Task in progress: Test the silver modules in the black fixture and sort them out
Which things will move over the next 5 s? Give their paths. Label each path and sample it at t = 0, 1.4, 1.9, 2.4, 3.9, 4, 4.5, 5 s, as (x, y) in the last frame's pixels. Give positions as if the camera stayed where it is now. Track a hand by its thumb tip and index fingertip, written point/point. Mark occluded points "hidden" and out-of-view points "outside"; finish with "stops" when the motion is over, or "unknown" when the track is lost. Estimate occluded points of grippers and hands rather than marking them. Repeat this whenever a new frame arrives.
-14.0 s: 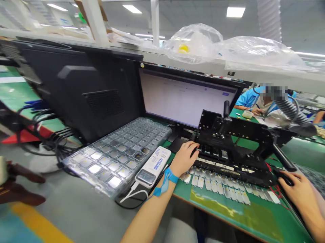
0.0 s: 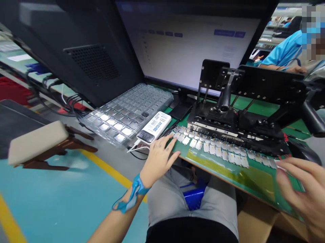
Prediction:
left hand: (177, 151)/(177, 139) (182, 156)/(183, 141) (187, 157)/(191, 145) (187, 158)/(190, 146) (190, 158)/(194, 147) stops
right hand: (270, 173)/(271, 167) (236, 177)/(235, 165) (235, 176)/(235, 164) (236, 177)/(234, 166) (238, 176)/(237, 163) (235, 177)/(235, 161) (224, 175)/(226, 159) (232, 173)/(234, 162)

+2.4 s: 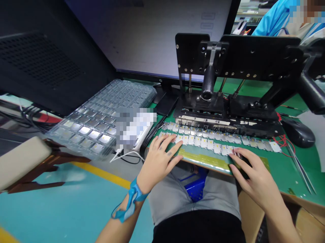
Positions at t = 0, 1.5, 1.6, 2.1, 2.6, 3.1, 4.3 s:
left hand: (179, 155)/(182, 143) (182, 155)/(186, 143) (183, 155)/(186, 143) (183, 155)/(187, 143) (183, 155)/(186, 143) (183, 155)/(187, 143) (173, 146)/(171, 132)
right hand: (232, 167)/(230, 156) (234, 166)/(232, 153) (232, 167)/(230, 152) (220, 167)/(220, 150) (228, 164)/(230, 152) stops

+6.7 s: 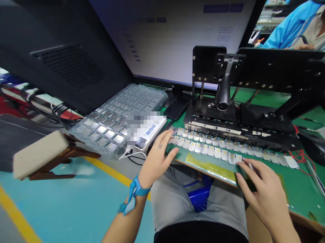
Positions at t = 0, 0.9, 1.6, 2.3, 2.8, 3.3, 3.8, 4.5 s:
small silver module: hidden (169, 140) (169, 140) (170, 141) (181, 157) (259, 186) (266, 167) (271, 170)
left hand: (175, 148)/(173, 131) (176, 152)/(169, 132) (160, 153)/(164, 142) (171, 154)/(171, 142) (185, 163)/(186, 151) (239, 193)/(252, 184) (220, 171)/(226, 166) (221, 173)/(225, 167)
right hand: (238, 175)/(239, 164) (239, 175)/(239, 164) (238, 175)/(239, 164) (249, 171)/(256, 155) (254, 172)/(256, 157) (270, 189)/(266, 183) (273, 167)/(268, 161) (269, 177)/(262, 172)

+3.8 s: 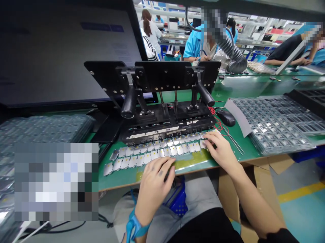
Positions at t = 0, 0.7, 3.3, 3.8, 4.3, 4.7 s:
right hand: (206, 141)/(202, 138) (206, 150)/(202, 149) unknown

